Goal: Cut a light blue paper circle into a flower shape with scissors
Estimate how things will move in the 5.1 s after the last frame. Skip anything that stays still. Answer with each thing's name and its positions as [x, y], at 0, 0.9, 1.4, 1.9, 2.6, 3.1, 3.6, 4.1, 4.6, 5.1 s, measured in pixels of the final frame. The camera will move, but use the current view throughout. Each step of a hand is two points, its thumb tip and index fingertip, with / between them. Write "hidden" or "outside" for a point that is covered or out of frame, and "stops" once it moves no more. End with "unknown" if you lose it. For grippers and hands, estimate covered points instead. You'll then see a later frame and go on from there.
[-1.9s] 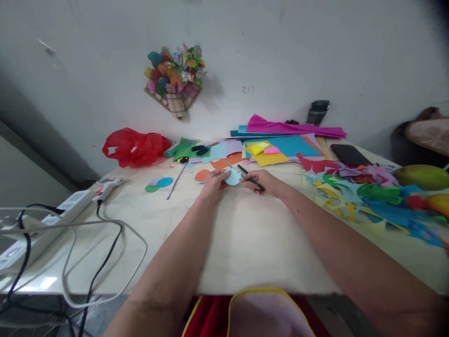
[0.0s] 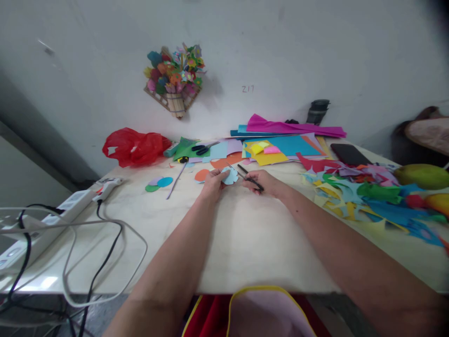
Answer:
light blue paper flower: [230, 175] [228, 175] [233, 176] [238, 180] [234, 172] [230, 172] [229, 173] stops
left hand: [231, 171]/[230, 172] [230, 171]/[229, 171] [236, 172]/[233, 176] [242, 176]/[236, 179] [235, 173]/[234, 172] [232, 172]/[231, 170] stops
right hand: [240, 184]/[244, 184] [240, 184]/[244, 184] [245, 179]/[248, 174] [245, 181]/[246, 172] [242, 179]/[244, 171] [245, 181]/[246, 182] [246, 183]/[248, 185] stops

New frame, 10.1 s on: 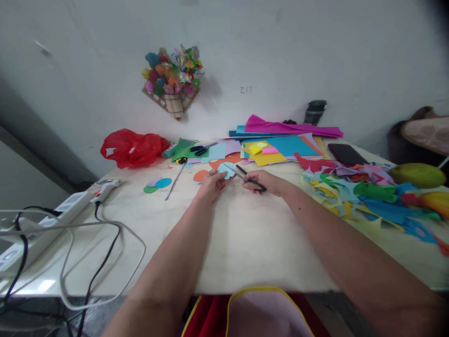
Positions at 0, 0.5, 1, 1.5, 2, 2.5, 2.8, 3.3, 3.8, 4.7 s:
light blue paper flower: [227, 170] [227, 171] [227, 170] [227, 170] [230, 173] [230, 176] stops

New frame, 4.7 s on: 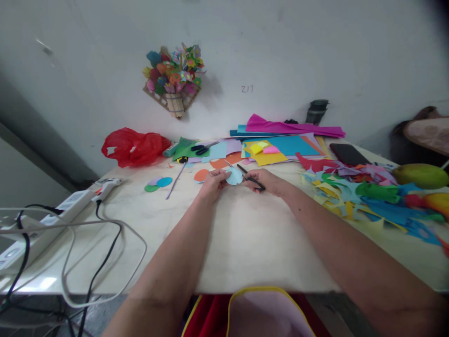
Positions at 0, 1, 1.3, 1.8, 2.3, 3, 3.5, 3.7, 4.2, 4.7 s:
left hand: [231, 173]/[227, 176] [230, 173]/[225, 175] [230, 173]/[225, 175] [231, 173]/[226, 176] [230, 173]/[225, 176] [232, 175]/[228, 177] [231, 176]/[227, 177] [231, 176]/[227, 177] [234, 179]/[231, 179] [240, 180]/[237, 181]
right hand: [241, 184]/[244, 183] [241, 184]/[244, 184] [241, 184]/[244, 184] [241, 184]/[244, 184] [241, 183]/[245, 183] [243, 185]/[247, 186] [242, 185]/[246, 186] [242, 185]/[245, 186] [244, 178]/[246, 171] [242, 178]/[245, 168]

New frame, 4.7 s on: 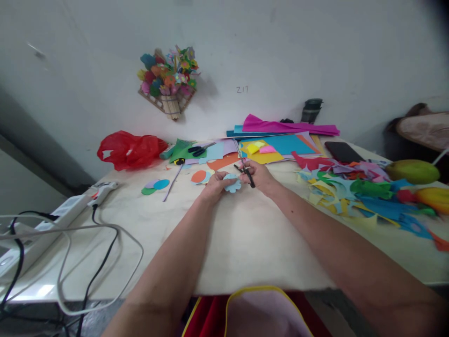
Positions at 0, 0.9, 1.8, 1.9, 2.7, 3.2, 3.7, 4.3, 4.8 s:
black-handled scissors: [247, 171] [251, 179] stops
right hand: [238, 178]/[241, 168] [246, 187]/[247, 184] stops

